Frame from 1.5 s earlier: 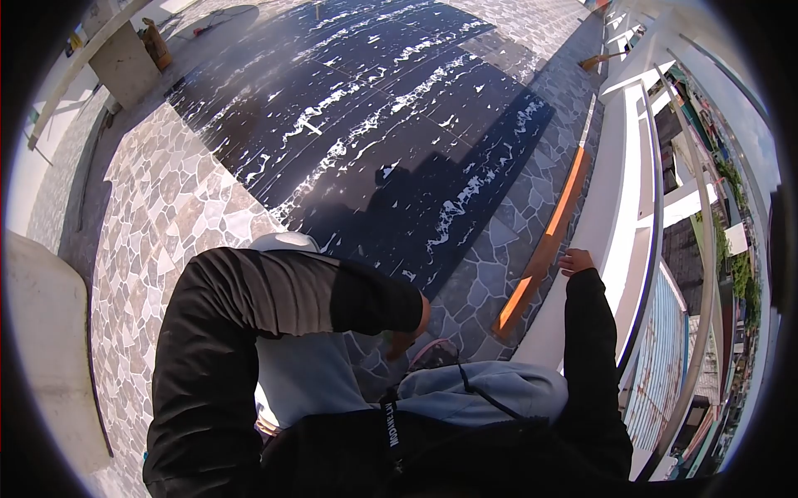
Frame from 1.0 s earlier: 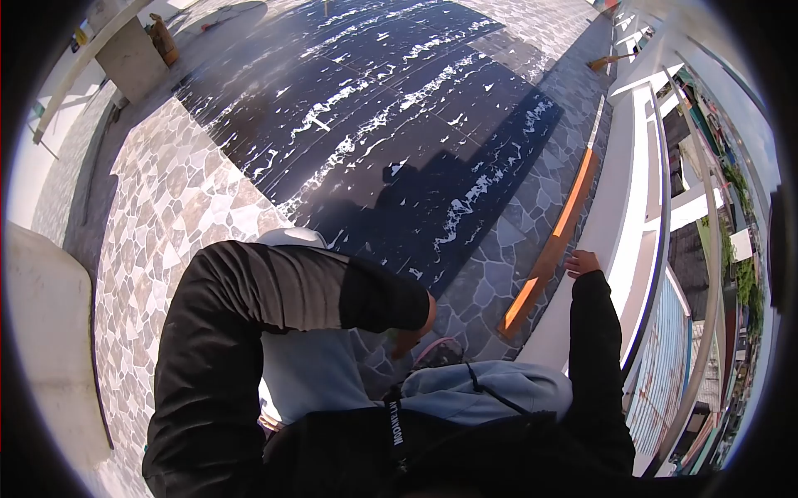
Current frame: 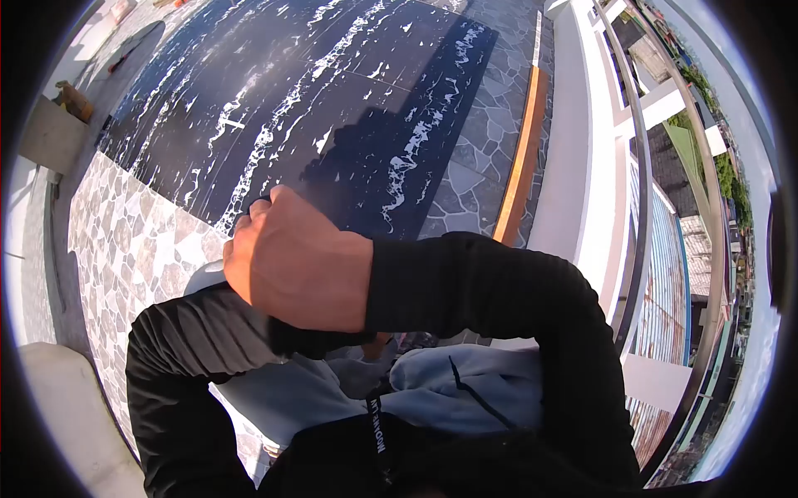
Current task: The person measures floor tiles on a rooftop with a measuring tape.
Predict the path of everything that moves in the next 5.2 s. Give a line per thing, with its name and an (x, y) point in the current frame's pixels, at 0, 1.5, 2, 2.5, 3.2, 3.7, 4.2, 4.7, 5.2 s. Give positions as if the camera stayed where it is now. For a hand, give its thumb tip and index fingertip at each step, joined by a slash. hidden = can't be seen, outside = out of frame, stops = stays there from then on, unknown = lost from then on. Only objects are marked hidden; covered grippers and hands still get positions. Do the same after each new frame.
left hand: (377, 353)/(373, 327) (372, 345)/(367, 320) (363, 344)/(368, 323) (358, 362)/(361, 332) (367, 358)/(363, 322) (365, 366)/(360, 324) (363, 366)/(357, 323) (365, 368)/(364, 325) (359, 365)/(364, 323)
right hand: (272, 276)/(268, 260) (404, 148)/(406, 153) (531, 156)/(529, 159) (554, 169)/(557, 170) (559, 173)/(558, 176) (545, 171)/(541, 176) stops

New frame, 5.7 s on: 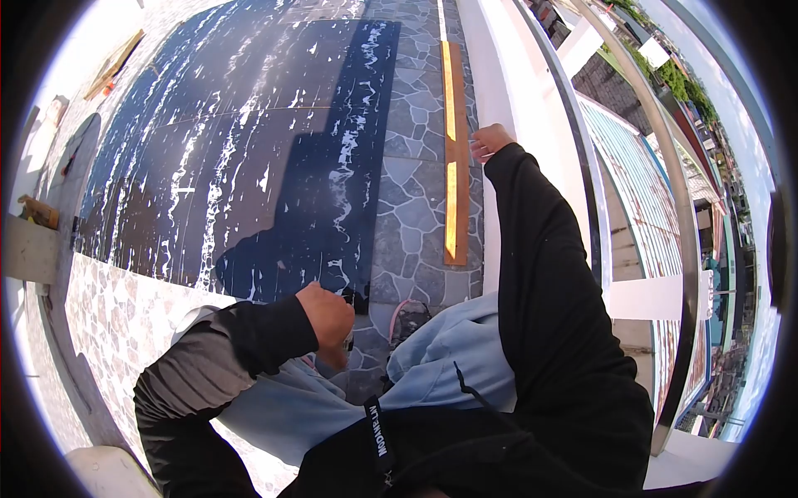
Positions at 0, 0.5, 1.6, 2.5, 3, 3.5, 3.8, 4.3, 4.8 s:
left hand: (336, 363)/(330, 326) (334, 353)/(328, 331) (332, 357)/(330, 337) (331, 357)/(329, 338) (330, 361)/(329, 340) (336, 362)/(330, 328) (337, 388)/(338, 364) (348, 398)/(347, 383) (346, 402)/(341, 388)

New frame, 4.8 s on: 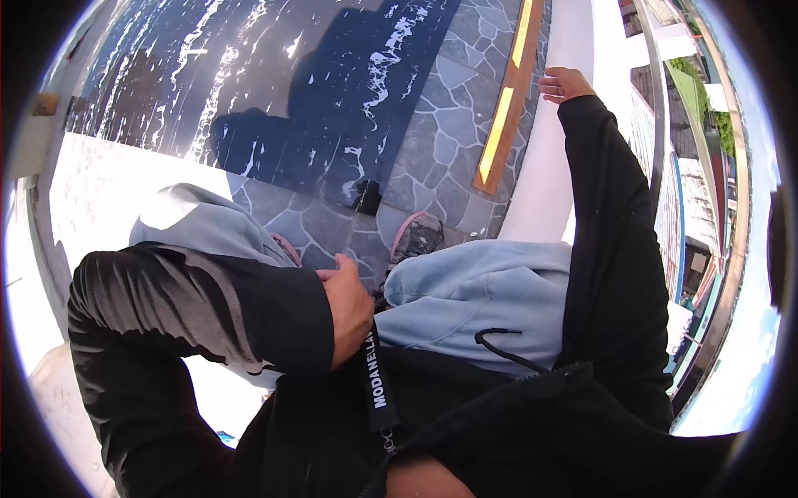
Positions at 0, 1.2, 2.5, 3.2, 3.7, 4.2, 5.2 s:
gray-green tape measure with black strap: hidden hidden (393, 57) (473, 122) stops
left hand: (339, 323)/(336, 305) (340, 288)/(340, 254) (391, 66)/(357, 14) unknown
right hand: (548, 69)/(545, 73) (549, 70)/(546, 76) (409, 66)/(394, 58) (488, 45)/(490, 49) unknown

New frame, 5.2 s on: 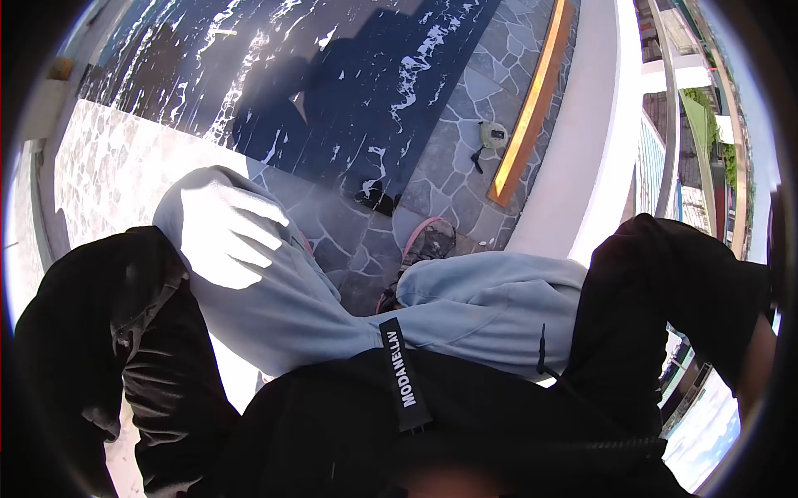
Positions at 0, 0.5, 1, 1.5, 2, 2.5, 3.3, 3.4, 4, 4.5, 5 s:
gray-green tape measure with black strap: (494, 134) (494, 134) (494, 134) (494, 134) (494, 134) (494, 134) (494, 134) (494, 134) (494, 134) (438, 116) (380, 103)

